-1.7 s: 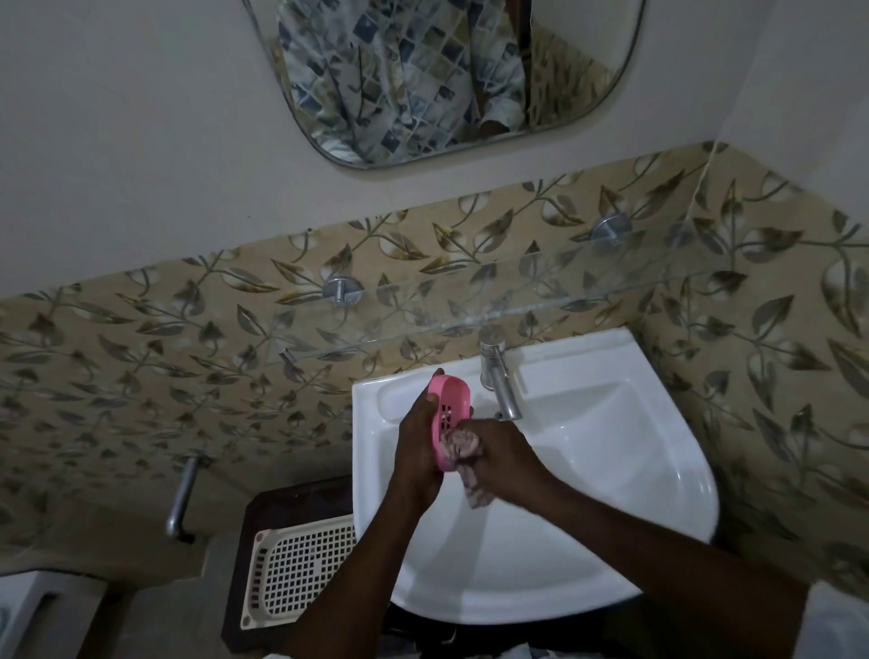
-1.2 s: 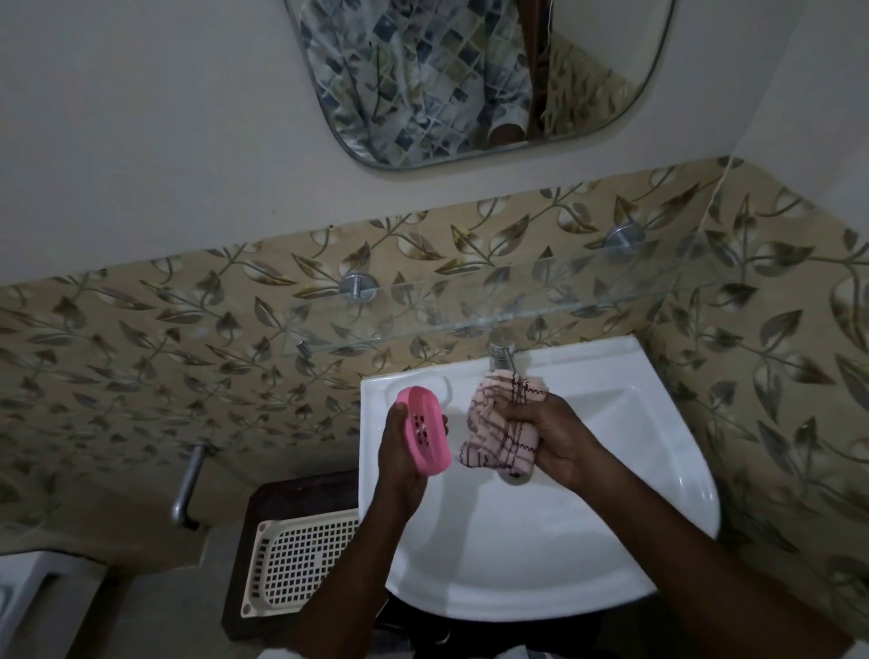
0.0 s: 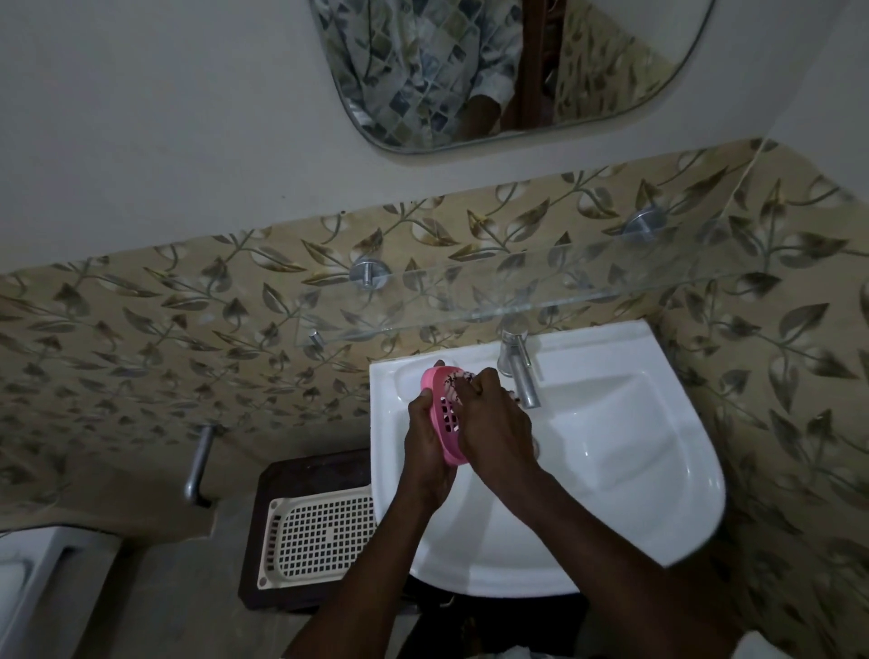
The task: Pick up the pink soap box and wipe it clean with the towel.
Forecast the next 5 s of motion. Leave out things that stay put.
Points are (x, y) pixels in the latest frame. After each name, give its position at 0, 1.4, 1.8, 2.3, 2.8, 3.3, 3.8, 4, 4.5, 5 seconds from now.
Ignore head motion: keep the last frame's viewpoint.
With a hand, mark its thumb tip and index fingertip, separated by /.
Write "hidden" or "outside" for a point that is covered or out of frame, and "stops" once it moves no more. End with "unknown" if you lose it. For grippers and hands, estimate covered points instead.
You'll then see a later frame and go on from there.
pink soap box: (445, 414) (464, 401) (462, 389) (474, 393) (463, 372) (473, 381) (486, 381) (476, 391) (453, 385) (452, 384)
pink checked towel: (462, 390) (484, 420) (518, 418) (521, 422) (492, 398) (499, 408) (519, 355) (528, 414) (552, 383) (559, 391)
left hand: (431, 392)/(461, 384) (443, 373)/(480, 380) (438, 361)/(477, 365) (456, 359)/(492, 370) (447, 340)/(487, 351) (460, 346)/(495, 361) (474, 342)/(506, 357) (464, 354)/(496, 364) (433, 354)/(476, 367) (429, 353)/(474, 365)
right hand: (460, 408)/(463, 383) (479, 424)/(471, 414) (504, 376)/(507, 378) (507, 399)/(513, 384) (485, 423)/(470, 406) (492, 408)/(484, 392) (514, 368)/(510, 347) (500, 403)/(496, 402) (562, 386)/(546, 366) (570, 409)/(560, 375)

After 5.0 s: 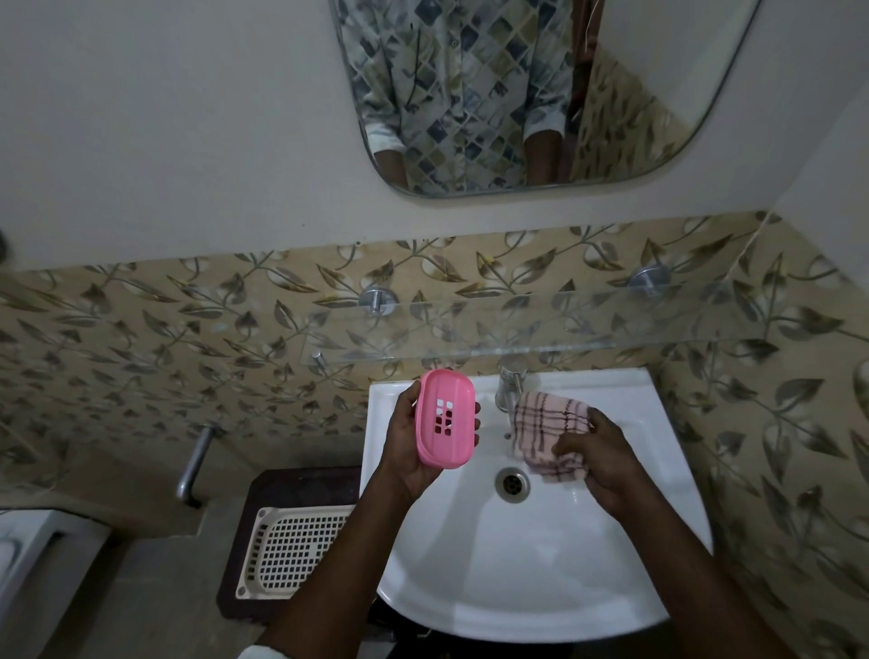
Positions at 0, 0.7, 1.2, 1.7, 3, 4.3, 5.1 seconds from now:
pink soap box: (445, 417) (451, 421) (452, 425) (452, 430) (474, 441) (457, 406) (475, 402)
pink checked towel: (550, 435) (475, 437) (514, 398) (477, 449) (489, 479) (494, 434) (502, 446)
left hand: (425, 385)/(469, 400) (447, 386)/(489, 406) (450, 385)/(482, 412) (461, 393)/(493, 420) (444, 388)/(496, 424) (454, 389)/(481, 378) (452, 381)/(495, 397)
right hand: (559, 455)/(553, 419) (497, 454)/(473, 420) (508, 388)/(498, 372) (493, 438)/(479, 432) (497, 478)/(487, 465) (463, 383)/(464, 393) (489, 407)/(484, 408)

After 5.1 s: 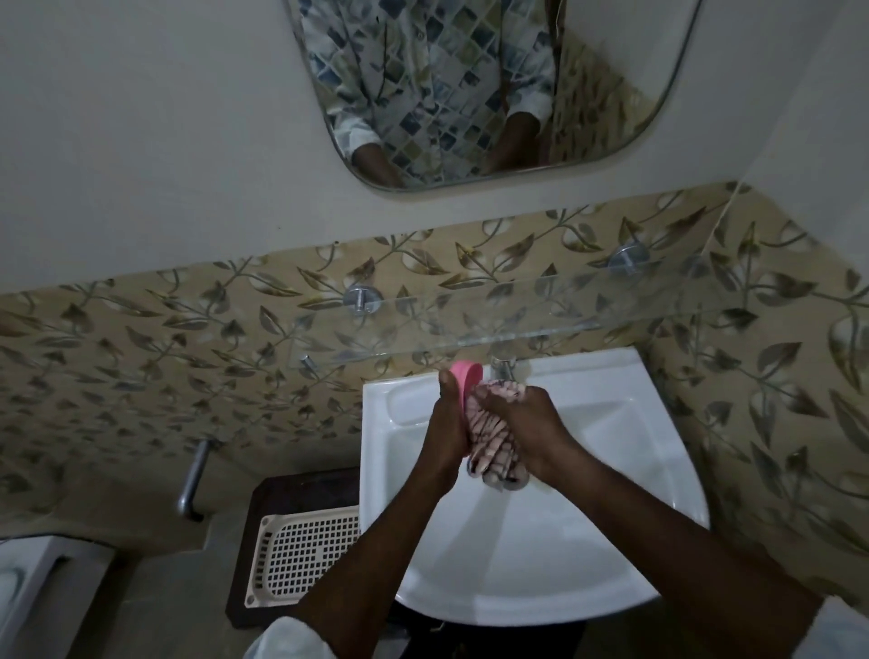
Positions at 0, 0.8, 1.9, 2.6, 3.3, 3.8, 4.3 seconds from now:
pink soap box: (464, 391) (457, 379) (459, 420) (439, 411) (453, 424) (460, 415) (458, 432)
pink checked towel: (494, 432) (461, 389) (478, 395) (529, 403) (469, 434) (474, 474) (463, 442)
left hand: (440, 372)/(484, 386) (436, 369)/(476, 376) (430, 381)/(473, 388) (415, 381)/(459, 380) (445, 381)/(484, 396) (451, 382)/(490, 398) (447, 386)/(490, 404)
right hand: (478, 395)/(474, 397) (458, 403)/(457, 378) (491, 392)/(481, 385) (511, 400)/(502, 376) (479, 430)/(461, 432) (487, 451)/(458, 449) (483, 441)/(458, 433)

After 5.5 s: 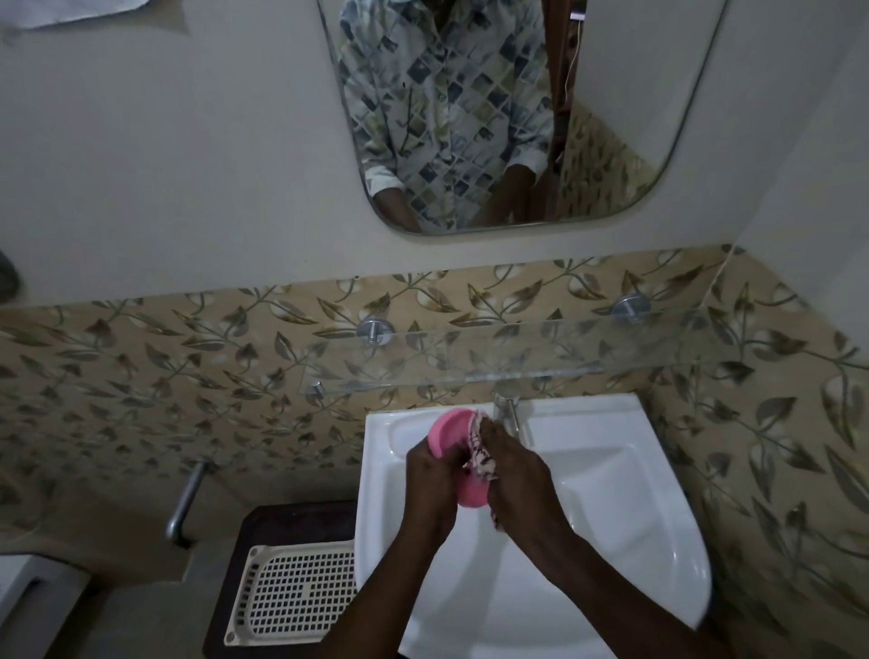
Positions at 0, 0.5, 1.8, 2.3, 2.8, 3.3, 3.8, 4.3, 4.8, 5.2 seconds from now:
pink soap box: (460, 454) (458, 468) (448, 442) (468, 451) (467, 465) (479, 469) (483, 462) (487, 462) (481, 462) (475, 459)
pink checked towel: (481, 451) (490, 443) (507, 473) (508, 486) (497, 457) (507, 452) (508, 436) (509, 436) (502, 442) (502, 444)
left hand: (464, 446)/(467, 430) (405, 421)/(470, 429) (395, 399)/(459, 413) (470, 447)/(465, 433) (488, 460)/(502, 461) (485, 465)/(500, 465) (483, 461)/(497, 448) (485, 448)/(490, 458) (480, 450)/(484, 465) (478, 448)/(487, 448)
right hand: (499, 462)/(478, 431) (489, 437)/(472, 428) (484, 486)/(484, 467) (497, 470)/(503, 446) (488, 465)/(474, 429) (500, 469)/(482, 429) (519, 453)/(497, 412) (501, 446)/(493, 408) (504, 451)/(487, 415) (500, 442)/(490, 407)

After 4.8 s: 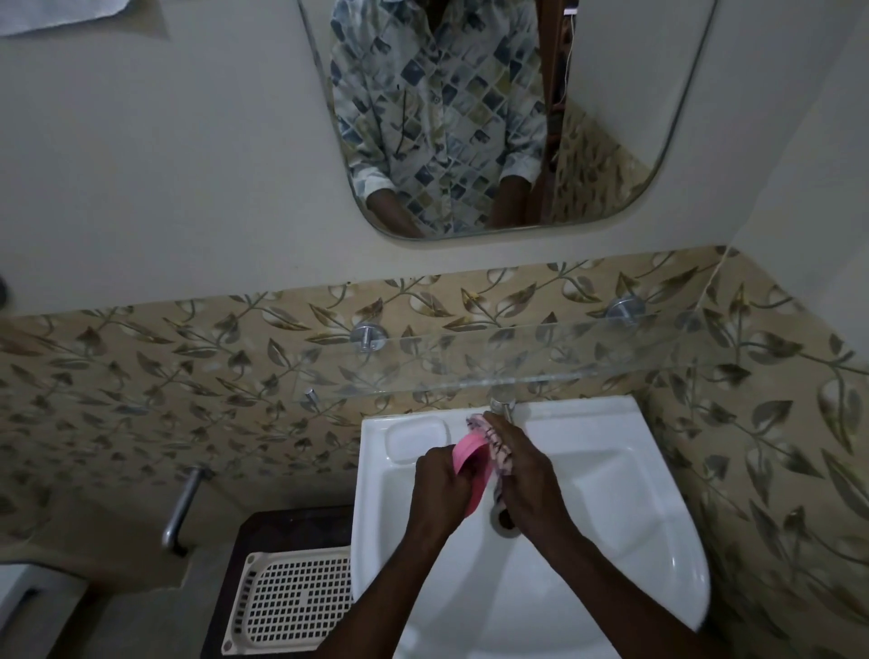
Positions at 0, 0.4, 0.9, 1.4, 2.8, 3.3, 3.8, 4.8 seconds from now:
pink soap box: (474, 467) (467, 466) (476, 461) (455, 475) (444, 450) (457, 435) (457, 457) (452, 458)
pink checked towel: (496, 447) (495, 449) (500, 441) (474, 465) (487, 477) (466, 443) (476, 440) (494, 436)
left hand: (473, 456)/(477, 471) (470, 454)/(480, 454) (466, 459)/(476, 456) (462, 465)/(475, 470) (428, 408)/(432, 410) (435, 421)/(470, 426) (428, 428)/(460, 431) (422, 429)/(462, 439)
right hand: (497, 456)/(480, 420) (493, 447)/(483, 411) (515, 460)/(495, 415) (491, 472)/(467, 432) (487, 454)/(473, 440) (463, 455)/(443, 426) (481, 431)/(475, 421) (516, 443)/(488, 436)

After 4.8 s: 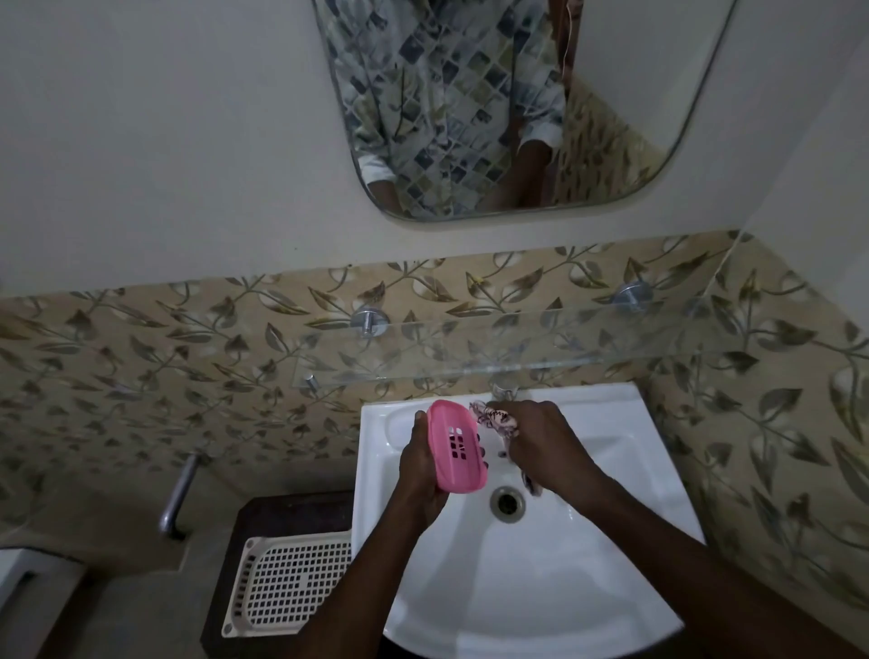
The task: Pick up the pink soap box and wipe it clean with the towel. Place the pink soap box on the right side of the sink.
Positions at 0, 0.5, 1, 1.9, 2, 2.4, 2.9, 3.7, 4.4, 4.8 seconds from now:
pink soap box: (456, 446) (444, 439) (442, 446) (473, 499) (503, 477) (569, 423) (561, 415) stops
pink checked towel: (500, 424) (501, 454) (499, 450) (487, 486) (467, 448) (444, 476) (436, 504) (480, 472) (483, 486) (490, 506)
left hand: (426, 416)/(465, 427) (412, 411)/(451, 417) (414, 409)/(458, 428) (490, 459)/(494, 480) (520, 477)/(492, 473) (442, 460)/(460, 479) (424, 494)/(452, 505) (430, 447)/(473, 460) (468, 460)/(472, 460) (469, 464)/(469, 471)
right hand: (521, 431)/(493, 424) (495, 487)/(478, 464) (495, 442)/(486, 423) (481, 443)/(490, 462) (490, 458)/(501, 460) (598, 412)/(599, 402) (563, 410)/(596, 416) (504, 459)/(484, 476) (507, 459)/(489, 460) (492, 519)/(489, 486)

